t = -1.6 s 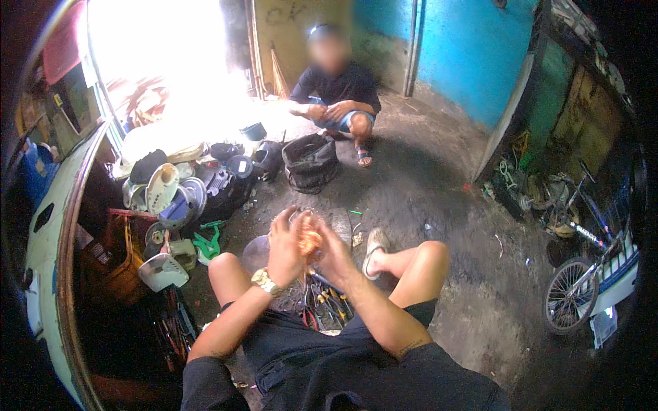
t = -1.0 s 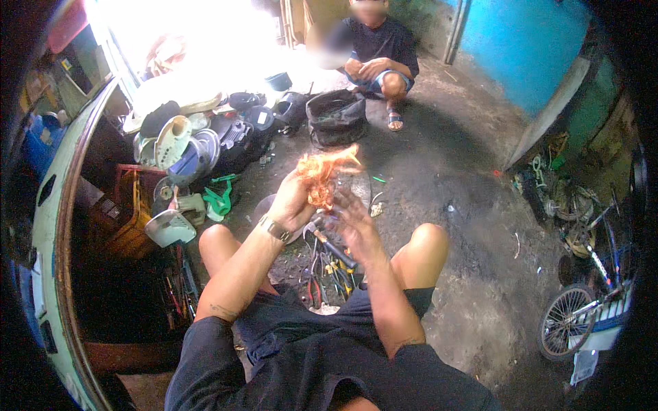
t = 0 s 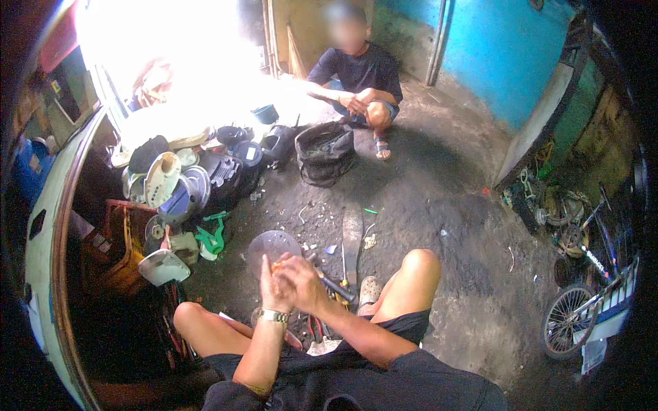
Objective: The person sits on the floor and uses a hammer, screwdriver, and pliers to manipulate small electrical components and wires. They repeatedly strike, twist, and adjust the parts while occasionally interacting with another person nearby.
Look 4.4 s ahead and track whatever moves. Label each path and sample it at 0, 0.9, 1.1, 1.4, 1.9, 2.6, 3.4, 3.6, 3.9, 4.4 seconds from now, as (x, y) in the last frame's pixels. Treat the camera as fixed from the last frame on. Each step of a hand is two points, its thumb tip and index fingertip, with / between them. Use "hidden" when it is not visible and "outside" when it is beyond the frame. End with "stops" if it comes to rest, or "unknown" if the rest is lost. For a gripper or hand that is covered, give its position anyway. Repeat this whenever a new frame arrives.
copper wire bundle: (279, 270) (288, 260) (289, 258) (285, 262) (278, 268) (268, 278) (345, 298) (315, 308) (276, 319) (227, 329)
left hand: (261, 257)/(288, 255) (288, 240)/(305, 242) (275, 238)/(288, 253) (270, 242)/(279, 254) (320, 251)/(315, 227) (246, 256)/(260, 251) (262, 317)/(253, 285) (229, 315)/(251, 302) (214, 312)/(235, 323) (191, 310)/(201, 310)
right hand: (277, 279)/(283, 274) (297, 262)/(295, 240) (304, 261)/(302, 244) (335, 240)/(325, 228) (333, 252)/(323, 229) (310, 276)/(309, 247) (324, 274)/(324, 303) (243, 325)/(238, 311) (304, 255)/(292, 251) (300, 293)/(294, 283)

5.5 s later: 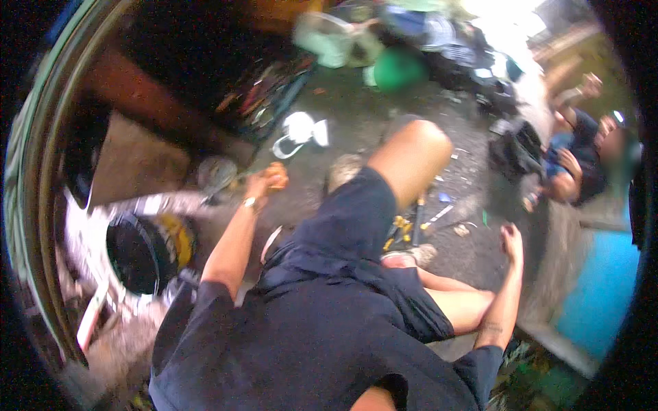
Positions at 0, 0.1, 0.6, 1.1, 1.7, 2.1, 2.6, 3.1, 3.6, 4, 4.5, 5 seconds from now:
copper wire bundle: (276, 176) (263, 197) (265, 157) (265, 157) (265, 157) (265, 157) (265, 157) (265, 157) (265, 157) (265, 157) (265, 157) hidden
white ring-shaped part: (285, 147) (285, 147) (285, 147) (272, 159) (269, 166) (285, 137) (285, 137) (285, 137) (285, 137) (285, 137) (285, 137) hidden
small round brass electrical component: (200, 215) (200, 215) (200, 215) (200, 215) (200, 215) (200, 215) (200, 215) (200, 215) (216, 186) (241, 148) (350, 119) (368, 146)
left hand: (273, 183)/(272, 175) (269, 195)/(266, 188) (272, 202)/(261, 193) (273, 172)/(259, 166) (268, 175)/(271, 182) (280, 181)/(269, 177) (271, 167)/(267, 161) (220, 234)/(214, 236) (234, 185)/(224, 177) (224, 155)/(224, 142) (317, 101)/(326, 108) (335, 125)/(345, 131)
right hand: (493, 223)/(493, 221) (488, 217)/(487, 215) (493, 223)/(494, 218) (486, 220)/(490, 216) (489, 222)/(490, 219) (487, 215)/(488, 210) (487, 205)/(490, 202) (488, 185)/(487, 182) (525, 181)/(538, 173) (455, 246)/(455, 235) (351, 292)/(359, 280) (356, 283)/(362, 279)

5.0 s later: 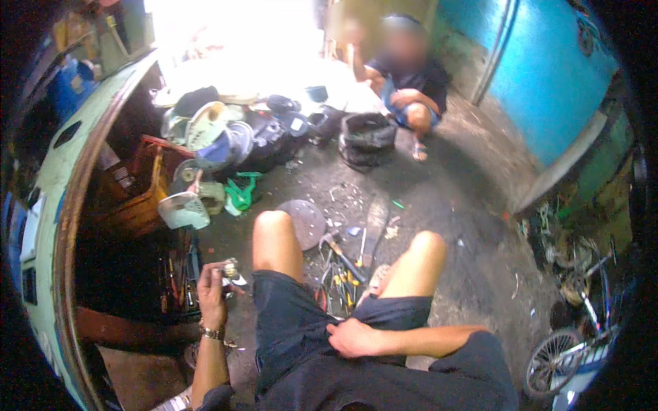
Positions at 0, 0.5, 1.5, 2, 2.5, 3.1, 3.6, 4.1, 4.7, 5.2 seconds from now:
small round brass electrical component: (229, 269) (230, 270) (298, 192) (262, 155) (266, 154) (263, 156) (262, 155) (275, 158) (277, 163) (273, 170)
long screwdriver with yellow and gray handle: (357, 259) (357, 259) (357, 259) (359, 267) (328, 205) (303, 224) (302, 221) (324, 208) (328, 202) (346, 200)
left hand: (212, 268)/(224, 265) (215, 268)/(227, 265) (286, 177)/(295, 185) (257, 160)/(266, 157) (260, 150)/(272, 146) (261, 146)/(263, 149) (259, 144)/(262, 149) (270, 146)/(279, 154) (274, 154)/(282, 161) (266, 160)/(274, 166)
right hand: (338, 346)/(342, 340) (340, 349)/(342, 342) (367, 221)/(368, 220) (354, 271)/(362, 274) (328, 226)/(333, 211) (313, 248)/(315, 225) (311, 244)/(311, 223) (333, 233)/(336, 206) (339, 227)/(337, 209) (338, 219)/(337, 205)

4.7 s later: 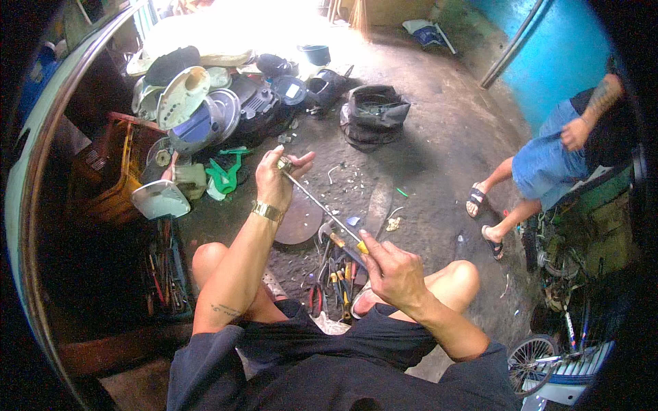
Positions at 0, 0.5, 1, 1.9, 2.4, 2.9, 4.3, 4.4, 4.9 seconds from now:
small round brass electrical component: (284, 163) (272, 165) (275, 160) (275, 161) (274, 163) (302, 175) (299, 174) (288, 171) (287, 171)
long screwdriver with yellow and gray handle: (363, 248) (361, 233) (376, 192) (378, 195) (377, 205) (376, 258) hidden hidden (354, 275)
thin metal rod: hidden hidden hidden hidden hidden hidden (358, 199) (459, 235) hidden
left hand: (278, 145)/(290, 157) (267, 149)/(278, 158) (270, 149)/(282, 150) (269, 149)/(275, 150) (268, 152)/(282, 146) (297, 159)/(306, 159) (286, 157)/(297, 158) (278, 154)/(289, 155) (276, 152)/(280, 153)
right hand: (365, 262)/(363, 236) (365, 251)/(363, 229) (410, 195)/(409, 190) (416, 213)/(424, 182) (410, 229)/(421, 184) (366, 245)/(360, 247) (359, 199)/(357, 199) (397, 169)/(394, 167) (342, 267)/(343, 264)

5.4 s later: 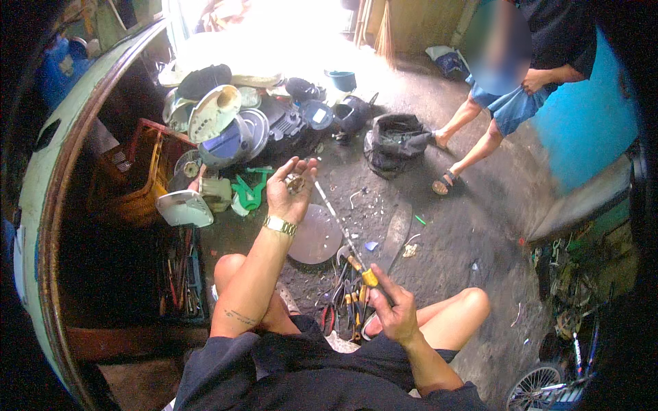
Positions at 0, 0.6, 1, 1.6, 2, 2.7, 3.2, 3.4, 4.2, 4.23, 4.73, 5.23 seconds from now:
small round brass electrical component: (295, 183) (294, 178) (295, 181) (298, 183) (299, 178) (283, 181) (290, 180) (293, 182) (311, 191) (316, 194) (305, 196) (322, 200)
long screwdriver with yellow and gray handle: (369, 277) (359, 276) (369, 279) (372, 278) (382, 254) (380, 210) (388, 214) (395, 220) (394, 263) (388, 266) (347, 304) (349, 300)
left hand: (291, 162)/(295, 160) (291, 158)/(296, 154) (297, 158)/(303, 150) (301, 162)/(306, 154) (295, 164)/(297, 157) (279, 162)/(283, 159) (287, 164)/(291, 161) (288, 164)/(292, 161) (310, 170)/(314, 167) (317, 172)/(320, 168) (306, 173)/(309, 170) (321, 175)/(322, 173)
right hand: (372, 294)/(374, 268) (364, 293)/(364, 266) (387, 282)/(365, 269) (380, 280)/(378, 261) (418, 253)/(388, 250) (421, 218)/(424, 196) (426, 232)/(435, 198) (430, 235)/(437, 210) (389, 269)/(384, 244) (383, 269)/(377, 253) (344, 277)/(349, 275) (331, 207)/(331, 206)

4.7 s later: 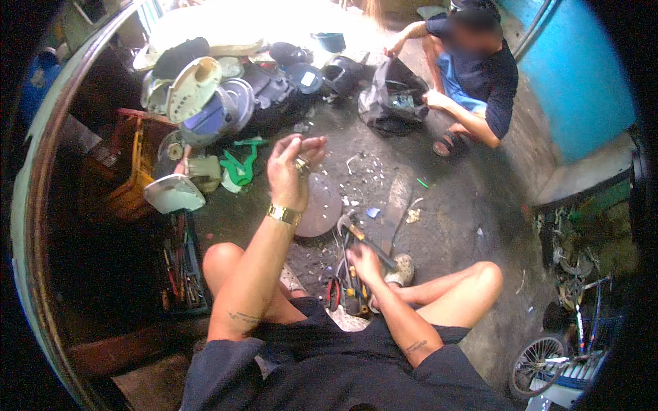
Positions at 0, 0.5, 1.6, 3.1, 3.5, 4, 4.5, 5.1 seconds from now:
small round brass electrical component: (301, 165) (321, 169) (294, 160) (272, 138) (263, 147) (285, 152) (310, 154) (373, 176)
small silver metal piece: hidden hidden hidden (355, 186) (455, 86) hidden hidden hidden
small black cap: hidden hidden hidden (274, 139) (265, 148) (288, 152) (269, 145) (247, 138)
left hand: (300, 140)/(303, 135) (317, 141)/(319, 138) (290, 141)/(296, 137) (257, 117)/(267, 108) (249, 122)/(262, 112) (266, 127)/(281, 123) (293, 123)/(306, 124) (225, 121)/(243, 115)
right hand: (350, 249)/(354, 246) (332, 177)/(332, 175) (399, 193)/(404, 193) (366, 180)/(351, 183) (445, 89)/(482, 75) (341, 194)/(343, 185) (313, 162)/(314, 157) (368, 184)/(368, 172)

